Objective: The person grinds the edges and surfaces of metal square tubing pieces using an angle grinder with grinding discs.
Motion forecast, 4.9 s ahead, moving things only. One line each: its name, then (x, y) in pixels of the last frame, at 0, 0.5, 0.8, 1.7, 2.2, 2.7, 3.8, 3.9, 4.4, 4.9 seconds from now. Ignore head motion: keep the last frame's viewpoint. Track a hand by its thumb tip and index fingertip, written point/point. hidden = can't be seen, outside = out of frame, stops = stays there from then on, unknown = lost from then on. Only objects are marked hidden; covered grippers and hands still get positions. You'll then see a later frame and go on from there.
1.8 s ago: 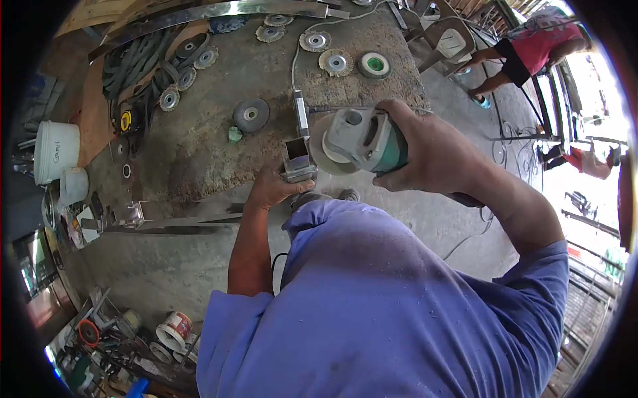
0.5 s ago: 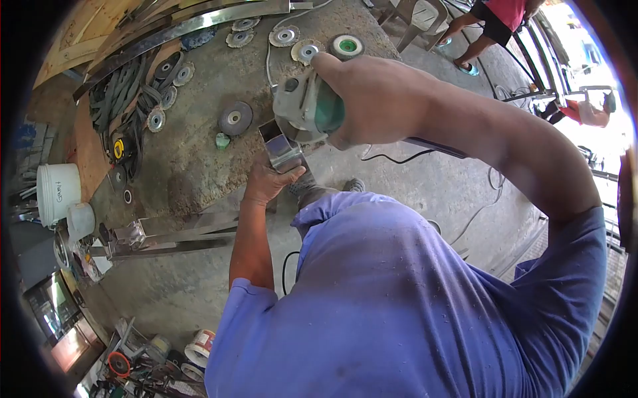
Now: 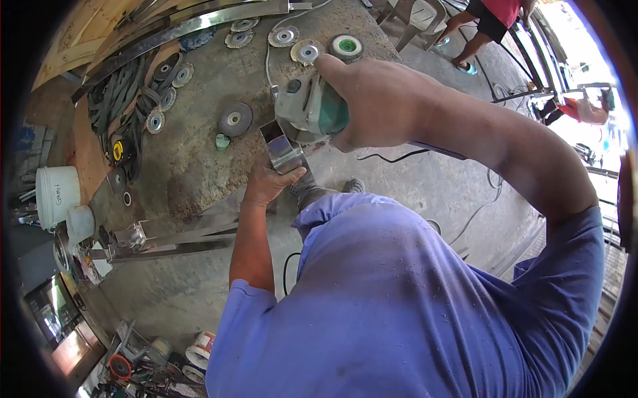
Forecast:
green and grey angle grinder: (324, 107) (342, 121) (329, 109) (333, 112) (346, 129) (326, 107) (326, 163) (325, 167) (505, 163) (528, 187)
shiny square metal tube: (287, 159) (289, 153) (288, 154) (283, 162) (283, 162) (283, 162) (283, 162) (283, 162) (328, 135) (376, 107)
left hand: (302, 172)/(291, 155) (304, 171)/(294, 149) (305, 172)/(292, 156) (334, 117)/(411, 100) (350, 130)/(427, 112) (331, 115)/(409, 95) (373, 194)/(401, 166) (394, 223)/(394, 187) (342, 149)/(324, 135) (392, 129)/(376, 111)
right hand: (351, 138)/(342, 81) (363, 153)/(346, 86) (358, 142)/(340, 77) (369, 124)/(339, 74) (382, 137)/(345, 90) (367, 120)/(338, 76) (348, 202)/(320, 130) (356, 213)/(324, 130) (489, 194)/(505, 134) (515, 213)/(532, 170)

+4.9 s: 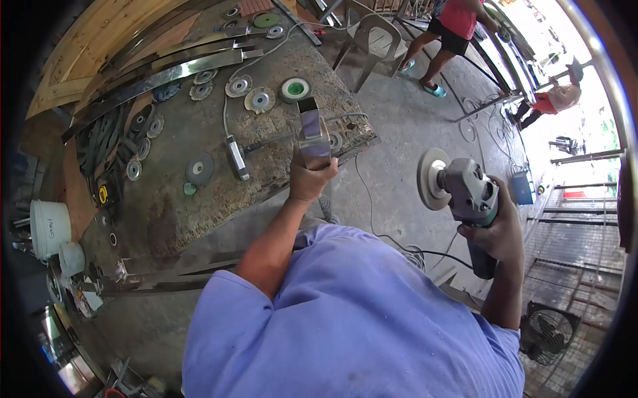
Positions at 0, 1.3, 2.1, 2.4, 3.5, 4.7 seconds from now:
green and grey angle grinder: (475, 201) (384, 131) (365, 132) (371, 128) (458, 165) (402, 136)
left hand: (334, 165)/(319, 150) (430, 146)/(438, 152) (404, 126)/(423, 123) (409, 125)/(428, 122) (328, 159)/(321, 142) (340, 152)/(301, 143)
right hand: (461, 231)/(478, 181) (401, 156)/(378, 109) (386, 157)/(357, 109) (392, 154)/(365, 104) (454, 178)/(455, 158) (415, 165)/(405, 118)

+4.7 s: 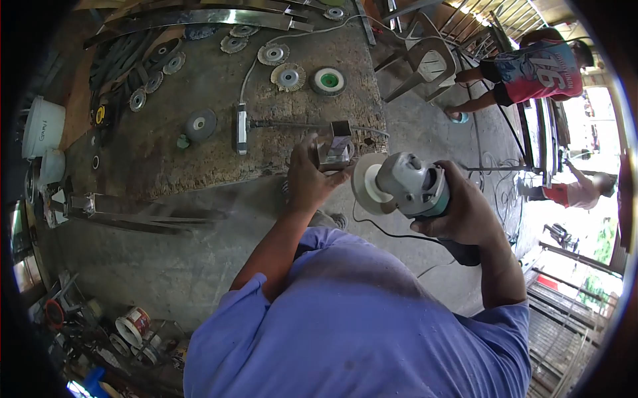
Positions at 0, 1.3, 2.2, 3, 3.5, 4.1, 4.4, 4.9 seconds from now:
green and grey angle grinder: (419, 191) (382, 171) (375, 172) (449, 234) (444, 233) (413, 187) (407, 179) (386, 168)
left hand: (348, 170)/(312, 144) (416, 187)/(437, 182) (413, 189)/(434, 186) (333, 175)/(331, 150) (343, 158)/(313, 141) (352, 166)/(324, 138) (367, 246)/(350, 226) (417, 179)/(441, 182)
right hand: (417, 228)/(430, 172) (395, 205)/(393, 145) (394, 206)/(391, 146) (435, 252)/(452, 224) (430, 263)/(448, 217) (413, 226)/(426, 164) (414, 223)/(419, 158) (399, 203)/(397, 145)

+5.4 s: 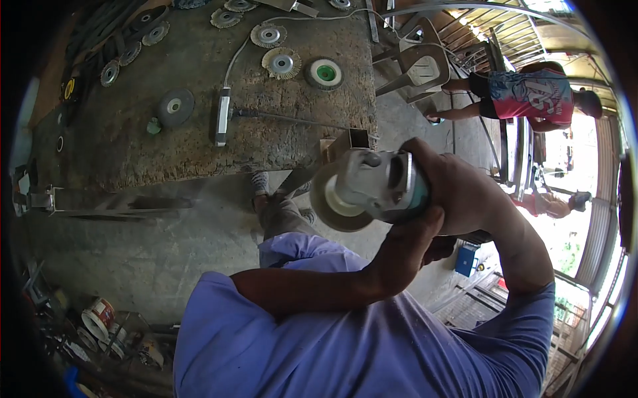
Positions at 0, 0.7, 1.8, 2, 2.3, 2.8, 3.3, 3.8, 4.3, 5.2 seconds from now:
green and grey angle grinder: (394, 186) (411, 185) (434, 207) (434, 219) (430, 196) (413, 167) (414, 157) (428, 214) (449, 250) (418, 247)
shiny square metal tube: (333, 149) (333, 149) (333, 149) (333, 149) (333, 149) (333, 149) (333, 149) (333, 149) (323, 174) hidden
left hand: (433, 209)/(451, 207) (442, 206)/(468, 214) (447, 235)/(444, 243) (441, 241)/(435, 250) (441, 214)/(445, 224) (427, 183)/(446, 195) (404, 165)/(452, 192) (435, 246)/(435, 244) (325, 193)/(308, 162) unknown
right hand: (409, 224)/(409, 160) (427, 218)/(434, 168) (428, 234)/(446, 202) (426, 243)/(445, 216) (434, 218)/(449, 192) (421, 188)/(439, 159) (424, 186)/(435, 150) (424, 240)/(443, 207) (466, 259)/(442, 230) (437, 251)/(411, 231)

